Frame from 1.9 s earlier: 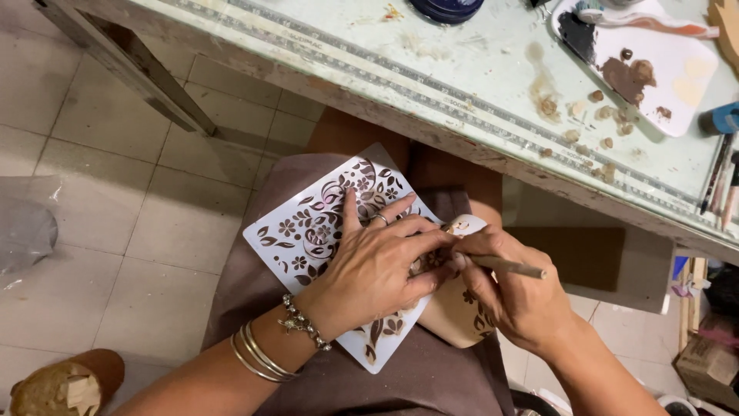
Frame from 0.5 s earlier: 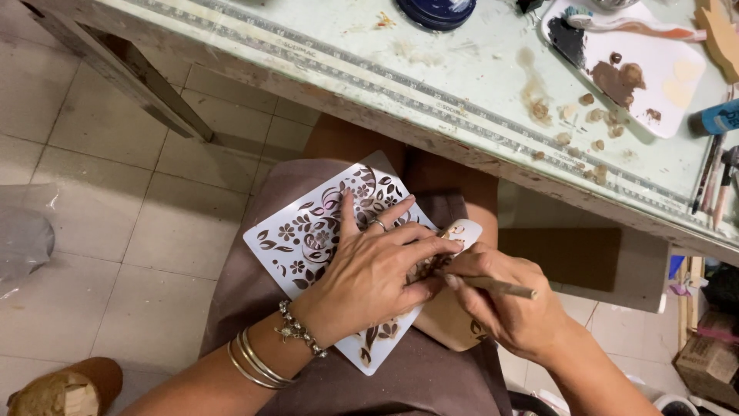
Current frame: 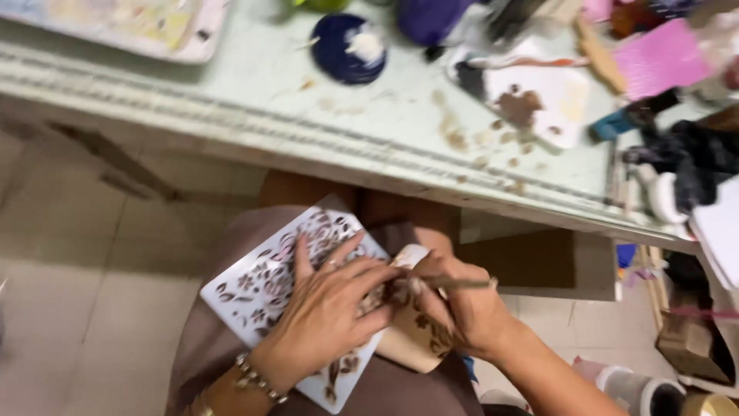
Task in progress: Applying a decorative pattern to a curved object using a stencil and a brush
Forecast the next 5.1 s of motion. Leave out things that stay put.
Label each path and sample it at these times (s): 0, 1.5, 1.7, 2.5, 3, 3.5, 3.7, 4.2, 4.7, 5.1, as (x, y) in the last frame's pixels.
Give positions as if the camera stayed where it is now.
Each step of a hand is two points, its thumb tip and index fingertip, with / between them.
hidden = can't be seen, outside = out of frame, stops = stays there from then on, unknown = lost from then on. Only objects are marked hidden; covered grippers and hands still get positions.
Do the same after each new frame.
wooden-handled stencil brush: (448, 282) (634, 115) (625, 82) (585, 80) (530, 121) (529, 117) (540, 134) (452, 274) (445, 279) (439, 293)
beige pot with brown floral pattern: (410, 332) (418, 319) (419, 319) (418, 318) (418, 320) (412, 316) (409, 317) (406, 325) (404, 329) (403, 330)
right hand: (423, 284)/(417, 282) (602, 107)/(594, 116) (601, 76)/(591, 90) (558, 78)/(556, 87) (508, 123)/(505, 116) (503, 124)/(503, 109) (510, 136)/(511, 141) (418, 277)/(417, 270) (415, 285)/(413, 274) (408, 292)/(404, 281)

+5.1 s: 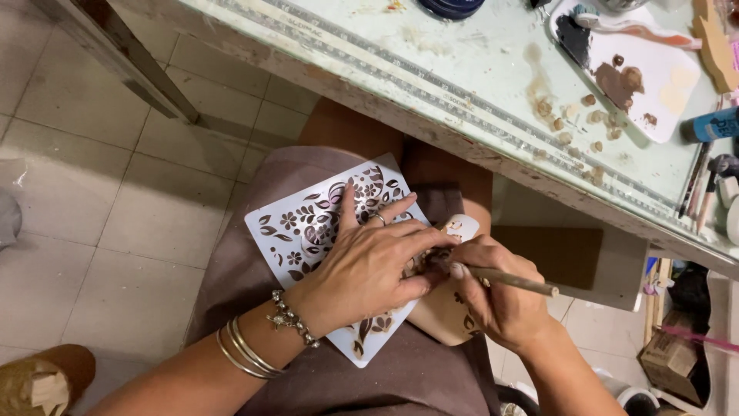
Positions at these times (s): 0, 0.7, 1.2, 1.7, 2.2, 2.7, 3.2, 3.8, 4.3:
wooden-handled stencil brush: (497, 276) (490, 276) (494, 264) (499, 254) (500, 248) (488, 263) (500, 276) (487, 284) (498, 285)

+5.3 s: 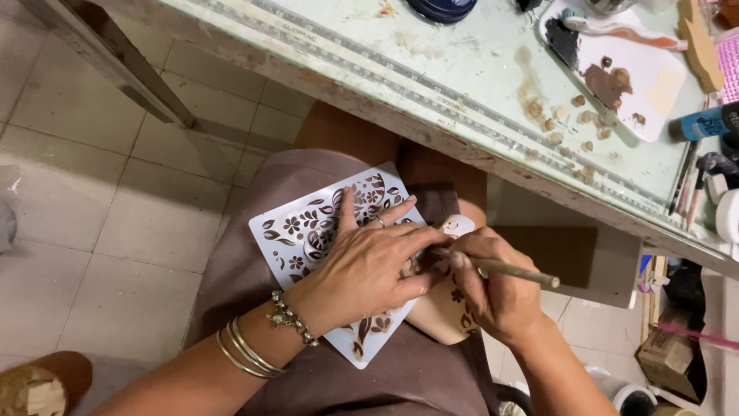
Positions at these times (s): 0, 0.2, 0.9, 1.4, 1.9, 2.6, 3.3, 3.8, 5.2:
white floral stencil sheet: (349, 254) (350, 255) (361, 252) (365, 253) (361, 251) (365, 254) (379, 242) (438, 281) (592, 332)
wooden-handled stencil brush: (499, 267) (488, 266) (578, 296) (566, 289) (467, 243) (555, 259) (546, 253) (596, 280) outside
beige pot with brown floral pattern: (442, 305) (441, 307) (467, 296) (474, 302) (455, 314) (474, 301) (475, 304) (526, 315) (491, 285)
left hand: (438, 279)/(447, 238) (434, 281)/(445, 240) (444, 279)/(456, 244) (448, 282)/(456, 247) (438, 284)/(442, 239) (447, 281)/(459, 244) (446, 285)/(466, 241) (448, 297)/(459, 202) (423, 277)/(422, 237)
right hand: (461, 263)/(458, 249) (457, 261)/(455, 248) (555, 282)/(555, 267) (527, 271)/(521, 254) (441, 247)/(448, 246) (540, 244)/(529, 226) (494, 241)/(526, 235) (533, 278)/(567, 276) outside/(737, 352)

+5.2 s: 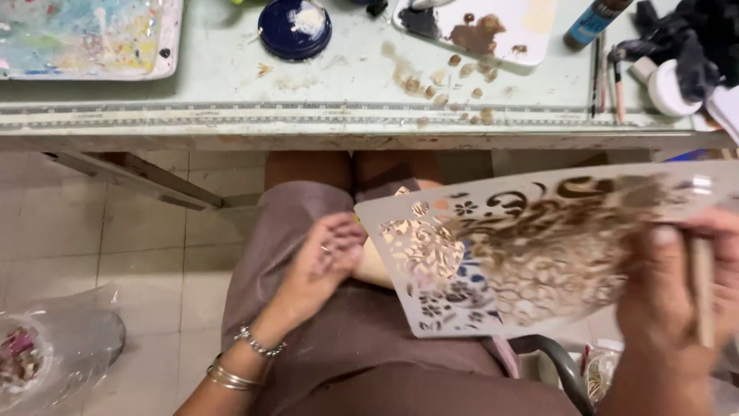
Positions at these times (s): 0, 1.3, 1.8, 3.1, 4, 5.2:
white floral stencil sheet: (537, 252) (496, 188) (493, 183) (409, 227) (397, 289) (395, 294)
wooden-handled stencil brush: (702, 277) (590, 270) (580, 267) (533, 257) (568, 198) (561, 212)
beige pot with brown floral pattern: (410, 240) (332, 210) (328, 202) (294, 223) (329, 243) (335, 246)
left hand: (356, 254)/(356, 223) (316, 264)/(341, 208) (355, 289)/(339, 224) (304, 283)/(306, 217) (308, 291)/(311, 220) (314, 312)/(327, 245)
right hand: (667, 233)/(670, 221) (566, 232)/(574, 229) (561, 232)/(564, 228) (498, 237)/(519, 227) (502, 189)/(545, 182) (480, 215)/(539, 197)

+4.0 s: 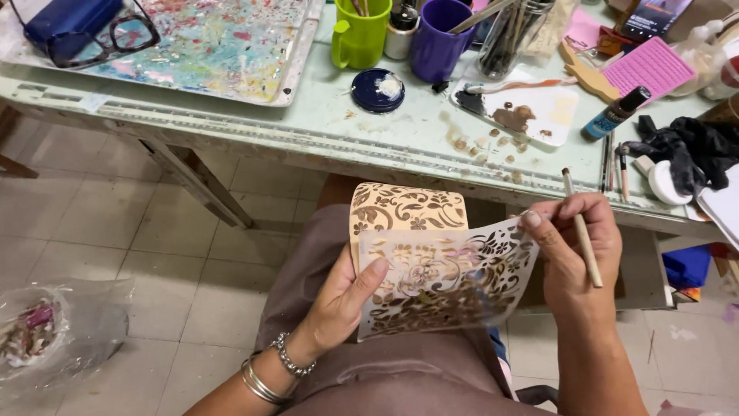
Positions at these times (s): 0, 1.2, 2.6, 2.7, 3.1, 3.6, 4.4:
white floral stencil sheet: (445, 280) (443, 282) (421, 251) (422, 254) (429, 269) (442, 273) (463, 291)
wooden-handled stencil brush: (582, 229) (576, 236) (563, 231) (562, 231) (604, 241) (592, 257) (588, 264)
beige pot with brown floral pattern: (408, 228) (414, 229) (384, 231) (384, 233) (391, 225) (443, 204) (469, 216)
left hand: (382, 264)/(385, 219) (385, 279)/(395, 238) (338, 227)/(366, 214) (339, 227)/(366, 213) (356, 249)/(369, 213) (399, 247)/(416, 211) (431, 270)/(449, 230)
right hand: (532, 218)/(566, 216) (515, 233)/(560, 224) (514, 230)/(541, 217) (513, 230)/(540, 218) (547, 218)/(589, 209) (515, 259)/(568, 234) (521, 253)/(560, 256)

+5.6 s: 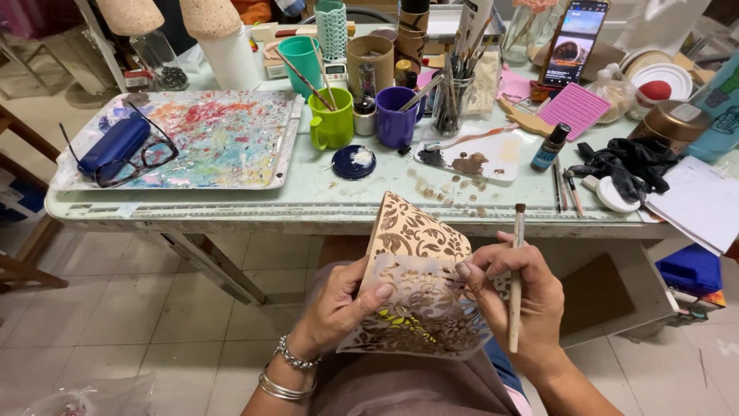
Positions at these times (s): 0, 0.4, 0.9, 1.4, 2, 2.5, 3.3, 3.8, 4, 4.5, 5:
white floral stencil sheet: (421, 306) (417, 309) (417, 308) (424, 297) (420, 311) (424, 310) (418, 308) (425, 302) (430, 298) (418, 291) (417, 294)
wooden-handled stencil brush: (516, 277) (514, 281) (512, 277) (516, 274) (516, 274) (515, 278) (515, 276) (535, 257) (537, 256) (508, 278) (509, 279)
beige pot with brown floral pattern: (418, 243) (413, 245) (415, 247) (426, 240) (425, 245) (427, 243) (425, 238) (411, 231) (411, 228) (406, 229) (406, 232)
left hand: (388, 288)/(402, 272) (387, 290)/(404, 269) (389, 299)/(409, 281) (391, 298)/(414, 274) (389, 284)/(413, 257) (388, 289)/(395, 260) (387, 280)/(405, 257) (368, 264)/(388, 241) (374, 267)/(389, 242) (371, 265)/(381, 240) (371, 265)/(381, 240)
right hand: (466, 273)/(494, 276) (461, 274)/(491, 279) (462, 267)/(490, 275) (463, 268)/(495, 273) (462, 266)/(494, 270) (461, 271)/(496, 274) (464, 270)/(493, 273) (464, 262)/(517, 239) (465, 263)/(525, 238) (458, 269)/(484, 275) (457, 273)/(486, 277)

